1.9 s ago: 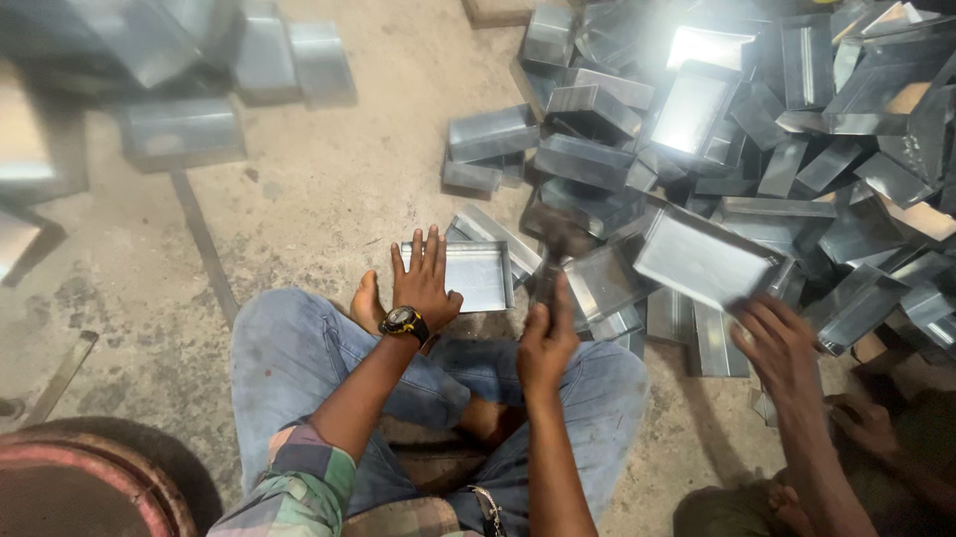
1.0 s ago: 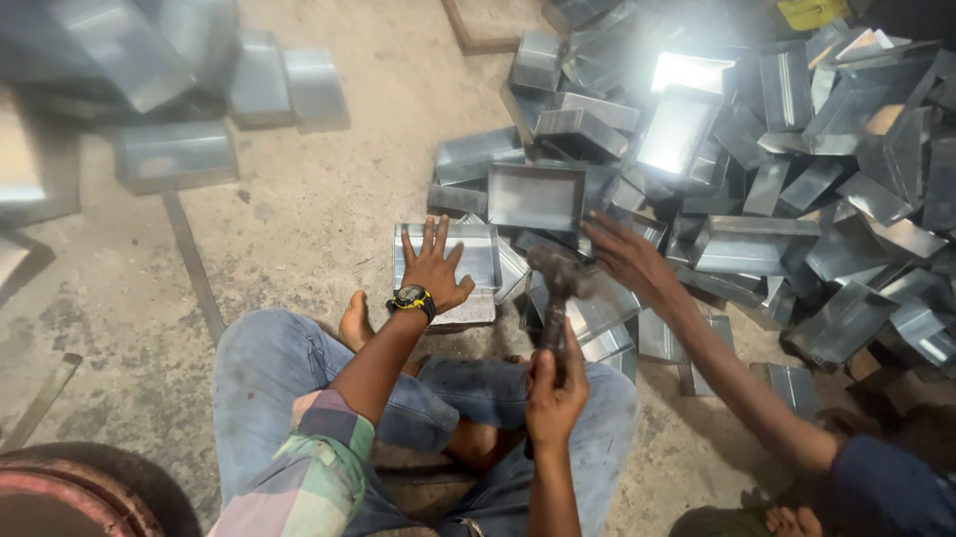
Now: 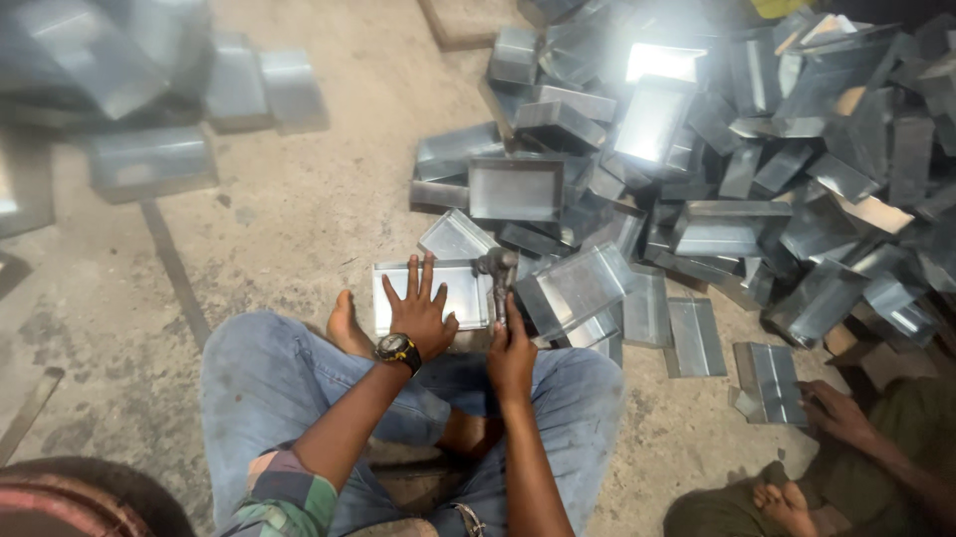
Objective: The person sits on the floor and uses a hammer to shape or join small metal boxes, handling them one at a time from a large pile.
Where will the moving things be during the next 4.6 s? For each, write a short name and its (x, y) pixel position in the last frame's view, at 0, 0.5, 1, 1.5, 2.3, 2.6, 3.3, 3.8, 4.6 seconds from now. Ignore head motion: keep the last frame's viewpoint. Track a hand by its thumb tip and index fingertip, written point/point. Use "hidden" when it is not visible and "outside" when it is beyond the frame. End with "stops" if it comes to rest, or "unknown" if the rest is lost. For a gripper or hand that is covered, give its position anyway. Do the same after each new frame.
ball-peen hammer: (499, 286) (532, 307) (636, 344) (529, 309) (489, 298) (605, 346) (459, 314) (570, 312) (504, 285)
shallow sheet-metal box: (432, 297) (428, 277) (424, 293) (430, 294) (437, 286) (454, 291) (451, 287) (430, 282) (440, 275)
left hand: (452, 319)/(441, 289) (430, 270)/(435, 260) (442, 298)/(437, 278) (439, 293)/(437, 279) (393, 309)/(381, 282) (402, 310)/(387, 279) (402, 308)/(383, 274) (408, 281)/(413, 267) (417, 288)/(426, 256)
right hand: (498, 325)/(512, 297) (527, 344)/(541, 318) (581, 354)/(590, 334) (515, 348)/(529, 316) (478, 328)/(492, 321) (542, 366)/(547, 334) (447, 346)/(440, 342) (552, 355)/(540, 338) (509, 333)/(523, 296)

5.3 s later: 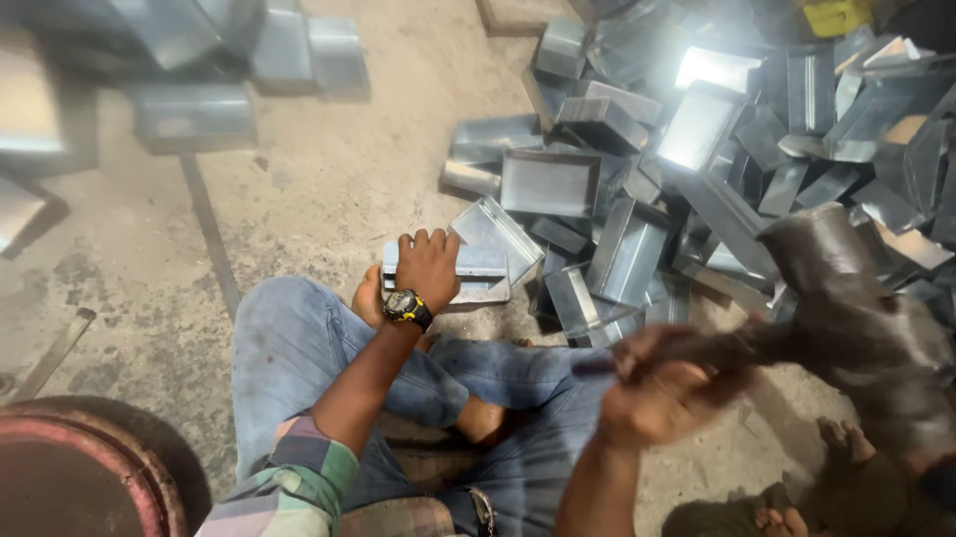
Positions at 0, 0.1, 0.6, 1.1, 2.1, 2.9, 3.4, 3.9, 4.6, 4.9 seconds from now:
ball-peen hammer: (799, 340) (696, 308) (631, 291) (575, 287) (575, 299) (544, 299) (563, 302) (580, 312) (566, 300) (579, 310)
shallow sheet-metal box: (448, 264) (447, 263) (449, 268) (451, 262) (455, 260) (464, 287) outside outside stops
shallow sheet-metal box: (550, 183) (550, 183) (550, 183) (550, 183) (550, 183) (550, 183) (550, 183) (550, 183) (555, 200) (500, 263)
left hand: (449, 269)/(449, 248) (444, 266)/(448, 250) (448, 272)/(456, 251) (451, 264)/(457, 252) (451, 268)/(455, 251) (450, 276)/(434, 268) (36, 11)/(42, 12) (501, 208)/(495, 187) (540, 181)/(551, 170) (501, 226)/(501, 225)
right hand: (715, 377)/(722, 329) (616, 308)/(603, 298) (593, 342)/(606, 312) (569, 345)/(583, 317) (556, 350)/(567, 319) (545, 337)/(547, 322) (555, 336)/(557, 323) (567, 341)/(569, 332) (554, 331)/(561, 323) (565, 337)/(570, 328)

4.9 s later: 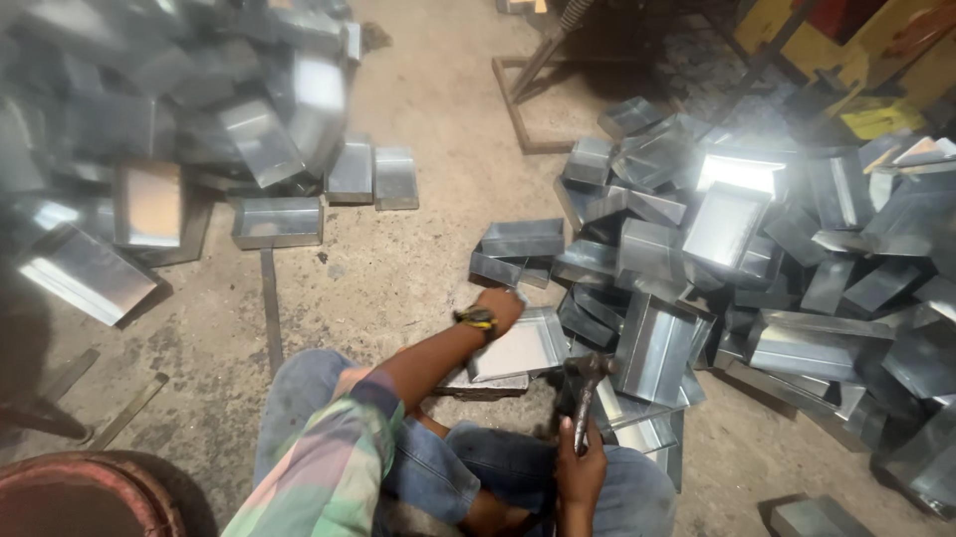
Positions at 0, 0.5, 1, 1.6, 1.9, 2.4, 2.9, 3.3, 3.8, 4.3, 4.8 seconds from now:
ball-peen hammer: (584, 392) (559, 367) (601, 362) (550, 365) (567, 371) (607, 366) (569, 351) (529, 342) (578, 366) (535, 361) (557, 349)
shallow sheet-metal box: (515, 345) (490, 331) (486, 322) (492, 346) (484, 341) (484, 318) (477, 337) (469, 345) (468, 335) (456, 332) (464, 330)
left hand: (513, 308)/(515, 307) (499, 331)/(468, 290) (490, 326)/(469, 281) (469, 315)/(461, 303) (488, 360)/(476, 307) (485, 331)/(467, 280) (483, 353)/(469, 297) (474, 369)/(466, 312) (466, 330)/(476, 312) (472, 344)/(466, 315) (445, 337)/(439, 298)
right hand: (568, 419)/(576, 412) (552, 412)/(559, 398) (561, 411)/(579, 390) (544, 411)/(557, 390) (555, 418)/(567, 399) (569, 417)/(593, 391) (548, 406)/(570, 383) (528, 385)/(543, 367) (553, 418)/(576, 394) (530, 409)/(544, 380) (538, 405)/(554, 376)

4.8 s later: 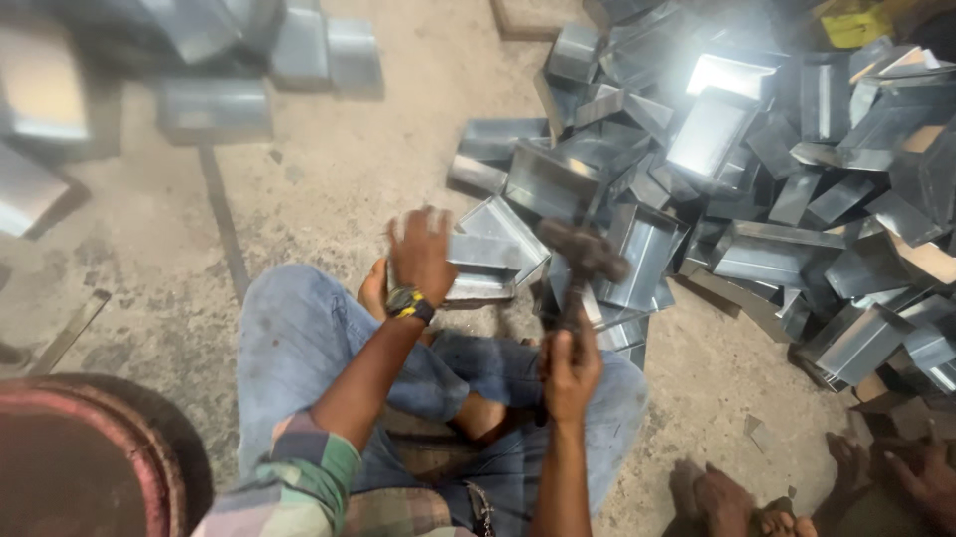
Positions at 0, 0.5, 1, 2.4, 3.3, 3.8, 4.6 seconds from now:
ball-peen hammer: (577, 277) (492, 273) (511, 272) (804, 348) (555, 295) (536, 293) (477, 257)
shallow sheet-metal box: (463, 257) (491, 258) (488, 262) (465, 264) (464, 269) (461, 268) (492, 265)
left hand: (449, 265)/(443, 224) (437, 278)/(430, 259) (435, 269)/(432, 244) (460, 260)/(463, 253) (459, 268)/(462, 254) (434, 271)/(432, 240) (449, 281)/(434, 254)
right hand: (559, 333)/(571, 304) (487, 311)/(502, 293) (505, 326)/(512, 303) (679, 382)/(745, 364) (548, 346)/(562, 316) (534, 343)/(548, 314) (486, 307)/(501, 279)

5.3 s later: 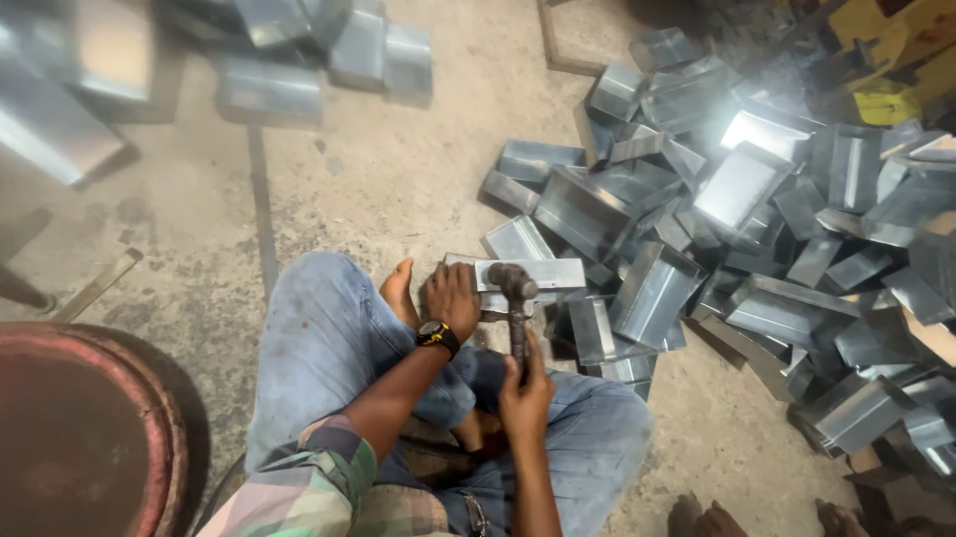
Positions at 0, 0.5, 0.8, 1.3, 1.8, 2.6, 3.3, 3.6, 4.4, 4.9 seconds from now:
ball-peen hammer: (515, 306) (564, 331) (555, 336) (565, 346) (554, 349) (578, 351) (591, 344) (606, 327) (613, 317) (599, 314)
shallow sheet-metal box: (523, 276) (475, 270) (460, 205) hidden hidden hidden hidden hidden hidden hidden
shallow sheet-metal box: (654, 294) (654, 294) (654, 294) (654, 294) (654, 294) (534, 262) (496, 298) (499, 286) (503, 274) (497, 300)
left hand: (478, 295)/(468, 270) (447, 289)/(441, 287) (439, 234)/(435, 242) (434, 181)/(418, 185) (656, 301)/(635, 293) (539, 263)/(519, 265) (498, 253)/(494, 232) (534, 280)/(513, 236) (526, 275)/(516, 229) (517, 297)/(508, 256)
right hand: (513, 352)/(533, 324) (553, 370)/(571, 351) (547, 375)/(563, 352) (557, 379)/(571, 356) (547, 381)/(550, 367) (567, 376)/(571, 365) (582, 377)/(588, 365) (589, 370)/(599, 354) (600, 366)/(606, 347) (591, 354)/(596, 340)

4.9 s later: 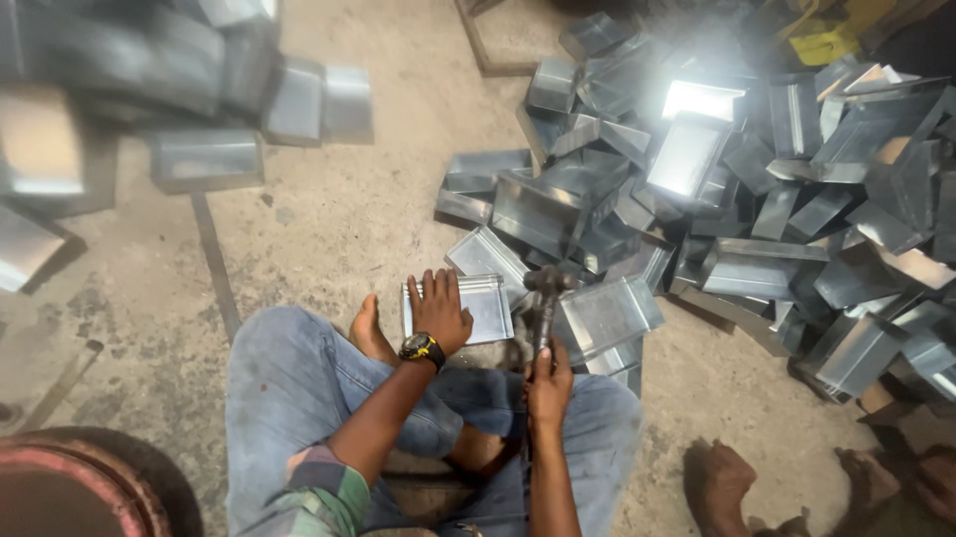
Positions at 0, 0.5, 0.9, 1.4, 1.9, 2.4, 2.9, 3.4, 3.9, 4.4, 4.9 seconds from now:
ball-peen hammer: (545, 306) (558, 307) (556, 307) (523, 309) (546, 287) (575, 315) (528, 323) (802, 430) (607, 315) (567, 309) (655, 353)
shallow sheet-metal box: (457, 310) (467, 310) (455, 279) (459, 267) (459, 296) (461, 312) (470, 296) (465, 287) (466, 292) (469, 286) (462, 292)
left hand: (463, 303)/(447, 265) (441, 307)/(440, 291) (474, 291)/(454, 240) (481, 275)/(461, 228) (483, 313)/(469, 257) (463, 289)/(458, 277) (467, 259)/(468, 261) (472, 298)/(465, 275) (467, 299)/(465, 279) (463, 291)/(464, 275) (413, 299)/(396, 274)
right hand: (543, 347)/(548, 332) (553, 348)/(554, 333) (547, 352)/(552, 333) (525, 347)/(536, 327) (535, 338)/(551, 316) (553, 367)/(561, 341) (536, 364)/(541, 351) (653, 386)/(655, 358) (581, 368)/(571, 350) (553, 358)/(540, 352) (597, 405)/(586, 382)

